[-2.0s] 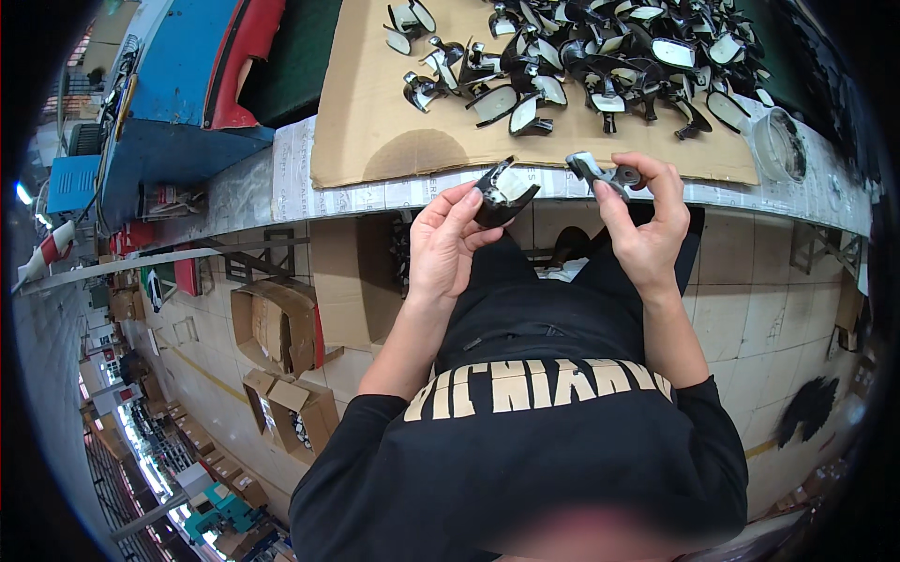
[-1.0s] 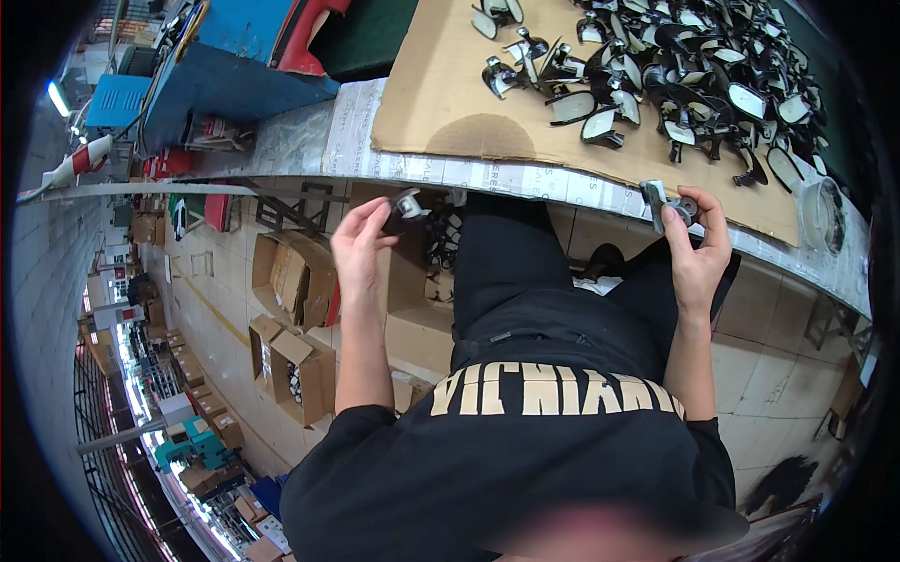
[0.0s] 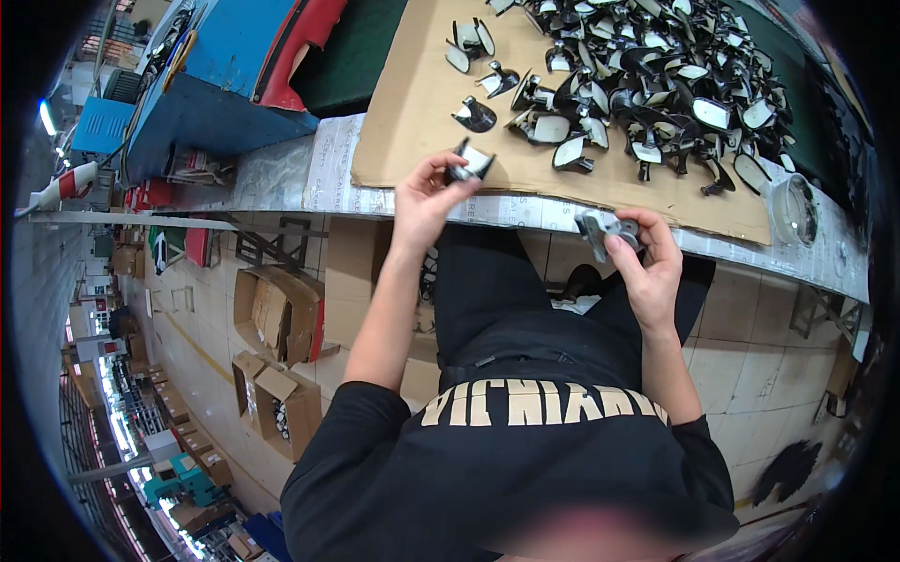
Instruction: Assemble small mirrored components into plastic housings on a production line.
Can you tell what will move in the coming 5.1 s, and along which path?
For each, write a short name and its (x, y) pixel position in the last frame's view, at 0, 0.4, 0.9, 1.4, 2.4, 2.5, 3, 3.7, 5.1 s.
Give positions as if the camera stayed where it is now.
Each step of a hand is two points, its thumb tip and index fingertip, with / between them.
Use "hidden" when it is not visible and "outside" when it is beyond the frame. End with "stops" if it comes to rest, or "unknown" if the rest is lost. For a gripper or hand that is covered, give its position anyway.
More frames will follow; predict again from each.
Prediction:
small metal tool with pale blue tip: (605, 230) (559, 229) (566, 256) (592, 215) (614, 209) (606, 209) (609, 233) (557, 238) (612, 217)
black and white heel-shaped plastic piece: (470, 162) (523, 221) (528, 220) (535, 229) (419, 254) hidden hidden hidden hidden
black and white heel-shaped plastic piece: (474, 115) (474, 115) (474, 115) (474, 115) (474, 115) (474, 115) (470, 114) (533, 223) (527, 239)
left hand: (473, 183)/(462, 159) (529, 246)/(515, 187) (531, 248)/(515, 183) (530, 259)/(525, 192) (424, 274)/(419, 222) (403, 247)/(386, 206) (476, 115)/(462, 109) (540, 251)/(531, 190) (527, 269)/(520, 193)
right hand: (608, 240)/(618, 216) (562, 246)/(575, 215) (573, 271)/(585, 237) (591, 234)/(607, 205) (612, 224)/(627, 198) (607, 223)/(621, 197) (608, 247)/(623, 221) (567, 253)/(575, 224) (613, 234)/(628, 207)

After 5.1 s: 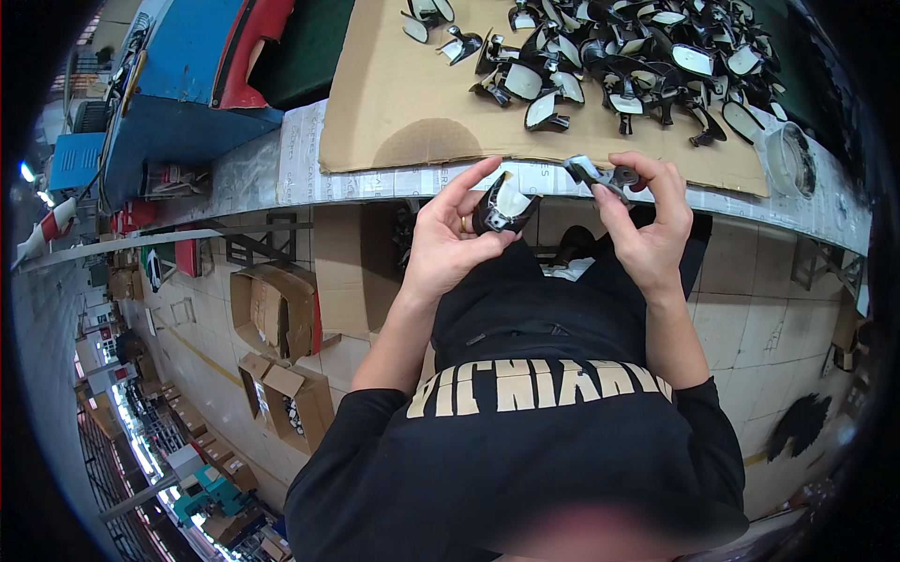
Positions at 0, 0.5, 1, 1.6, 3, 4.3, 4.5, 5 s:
small metal tool with pale blue tip: (598, 176) (606, 169) (626, 184) (555, 193) (572, 194) (584, 190) (554, 174) (540, 191)
black and white heel-shaped plastic piece: (503, 207) (398, 214) hidden hidden hidden hidden hidden hidden
black and white heel-shaped plastic piece: (546, 114) (546, 114) (528, 126) (520, 192) (516, 198) hidden hidden hidden
black and white heel-shaped plastic piece: (491, 90) (491, 90) (491, 90) (491, 90) (491, 90) (463, 112) (487, 150) (507, 176)
left hand: (510, 238)/(495, 158) (418, 222)/(398, 176) (515, 135)/(514, 123) (493, 199)/(501, 170) (491, 207)/(503, 179) (442, 122)/(447, 116) (459, 162)/(464, 142) (480, 186)/(484, 161)
right hand: (601, 194)/(614, 164) (607, 182)/(621, 154) (624, 201)/(641, 172) (561, 213)/(573, 179) (579, 212)/(591, 185) (586, 204)/(599, 173) (561, 194)/(574, 159) (552, 212)/(557, 178)

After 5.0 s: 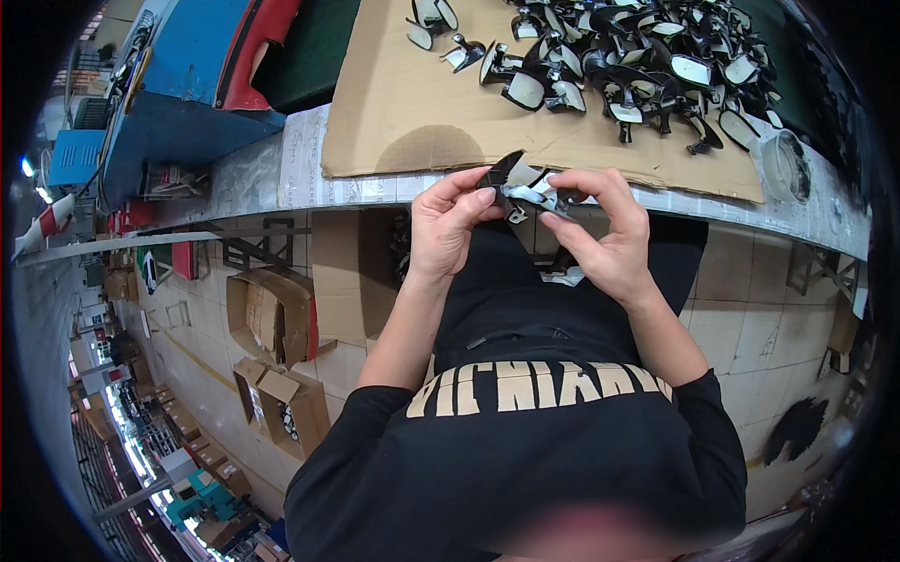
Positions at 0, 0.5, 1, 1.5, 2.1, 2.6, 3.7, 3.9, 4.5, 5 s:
small metal tool with pale blue tip: (541, 198) (551, 197) (552, 215) (593, 177) (594, 190) (597, 190) (563, 217) (570, 251) (583, 187) (575, 205)
black and white heel-shaped plastic piece: (509, 183) (519, 197) (514, 197) (461, 215) hidden hidden hidden hidden hidden hidden
black and white heel-shaped plastic piece: (525, 91) (525, 91) (525, 91) (525, 91) (525, 91) (489, 110) (542, 203) (534, 194) (536, 210) (525, 206)
left hand: (482, 193)/(486, 169) (496, 208)/(499, 185) (488, 206)/(496, 189) (430, 212)/(441, 197) (499, 116)/(494, 80) (473, 119)/(468, 102) (531, 228)/(519, 164) (519, 223)/(514, 162) (520, 241)/(519, 180) (524, 239)/(513, 178)
right hand: (552, 219)/(558, 185) (559, 217)/(567, 183) (561, 226)/(570, 195) (594, 191)/(609, 164) (595, 203)/(610, 175) (597, 204)/(609, 176) (572, 240)/(585, 205) (581, 264)/(593, 225) (588, 206)/(603, 173) (580, 219)/(593, 189)

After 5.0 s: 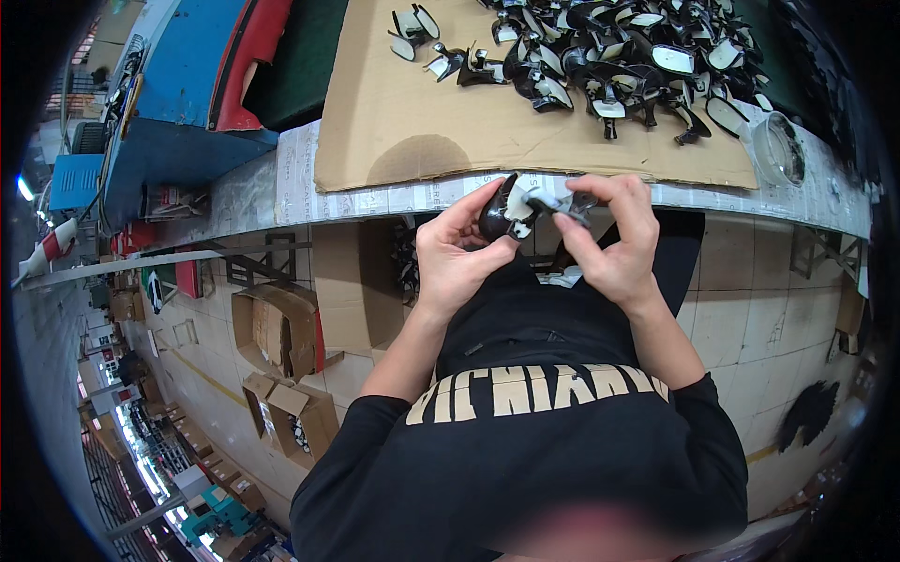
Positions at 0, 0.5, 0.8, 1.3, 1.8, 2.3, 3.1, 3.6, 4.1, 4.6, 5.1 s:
small metal tool with pale blue tip: (560, 205) (554, 211) (573, 189) (547, 224) (578, 180) (582, 174) (572, 188) (550, 197) (567, 220) (571, 183) (563, 203)
black and white heel-shaped plastic piece: (474, 73) (474, 73) (474, 73) (474, 73) (474, 73) (474, 73) (486, 149) (512, 192) (509, 198) (516, 222) (506, 206)
left hand: (513, 242)/(499, 182) (512, 239)/(497, 179) (511, 240)/(498, 181) (512, 252)/(513, 192) (498, 254)/(500, 201) (405, 207)/(391, 166) (470, 169)/(478, 163) (490, 210)/(503, 191) (481, 209)/(494, 193) (495, 233)/(504, 212) (481, 218)/(500, 205)
right hand: (566, 218)/(577, 188) (564, 224)/(574, 193) (579, 207)/(589, 177) (556, 236)/(562, 205) (581, 197)/(594, 169) (587, 189)/(599, 162) (575, 201)/(586, 171) (558, 215)/(568, 185) (569, 238)/(577, 201) (578, 203)/(590, 174) (567, 217)/(578, 190)

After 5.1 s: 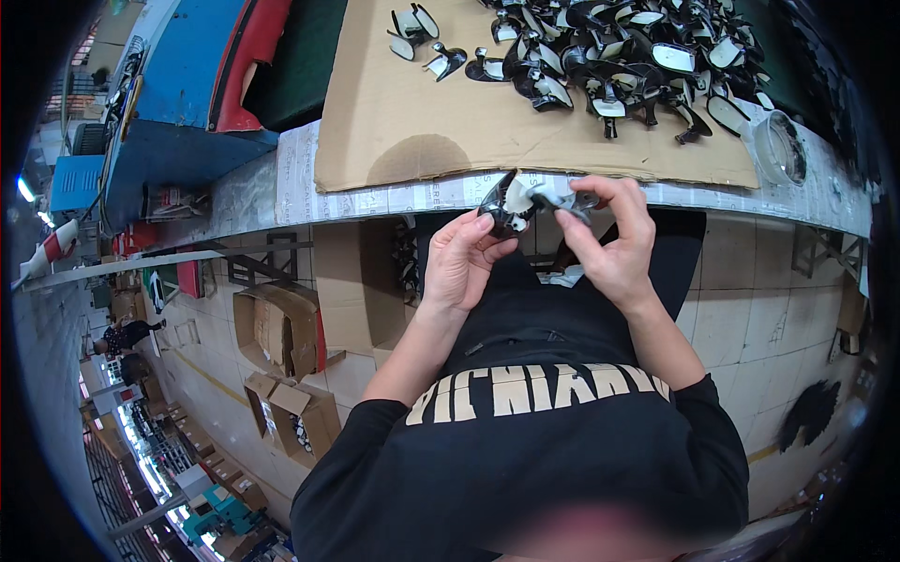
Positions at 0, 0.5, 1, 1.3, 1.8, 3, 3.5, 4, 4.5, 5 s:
small metal tool with pale blue tip: (562, 202) (578, 176) (572, 152) (581, 167) (582, 158) (535, 228) (550, 237) (561, 200) (555, 211) (582, 164)
black and white heel-shaped plastic piece: (505, 205) (476, 198) hidden hidden hidden hidden hidden hidden hidden hidden
black and white heel-shaped plastic piece: (444, 62) (444, 62) (444, 62) (455, 51) (435, 133) (499, 231) (502, 226) (506, 238) (497, 226) (386, 261)
left hand: (480, 218)/(499, 204) (436, 208)/(457, 198) (372, 195)/(368, 183) (460, 56)/(449, 39) (447, 119)/(431, 115) (513, 247)/(500, 190) (500, 250)/(499, 182) (507, 265)/(500, 182) (506, 258)/(485, 174) (388, 277)/(383, 227)
right hand: (567, 216)/(578, 189) (581, 186)/(593, 159) (580, 153)/(579, 133) (581, 171)/(583, 145) (591, 161)/(588, 138) (549, 243)/(551, 213) (561, 254)/(565, 218) (568, 220)/(579, 185) (569, 227)/(575, 196) (585, 167)/(587, 143)

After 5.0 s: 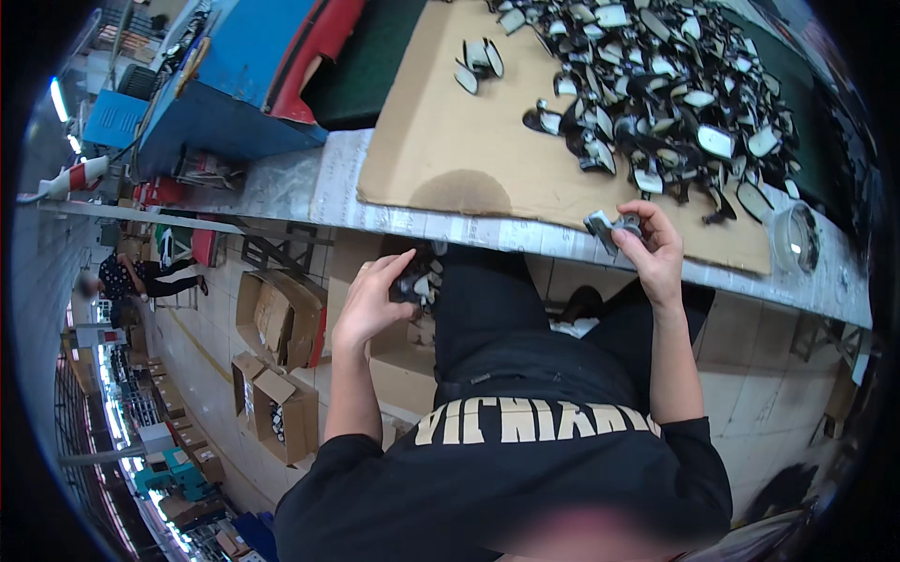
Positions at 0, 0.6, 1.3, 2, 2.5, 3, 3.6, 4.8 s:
small metal tool with pale blue tip: (612, 229) (628, 217) (637, 219) (569, 273) (560, 295) (565, 293) (566, 293) (583, 220)
black and white heel-shaped plastic piece: (467, 77) (477, 57) (507, 156) (529, 264) (541, 276) (541, 282) (537, 275) hidden
left hand: (409, 297)/(415, 249) (495, 83)/(484, 63) (505, 170)/(507, 149) (530, 287)/(527, 232) (531, 293)/(539, 240) (536, 308)/(548, 252) (531, 306)/(538, 245) (485, 58)/(459, 31)
right hand: (614, 232)/(620, 210) (633, 217)/(635, 196) (644, 220)/(643, 197) (577, 292)/(591, 261) (574, 312)/(584, 283) (579, 305)/(588, 276) (577, 305)/(587, 278) (585, 232)/(592, 210)

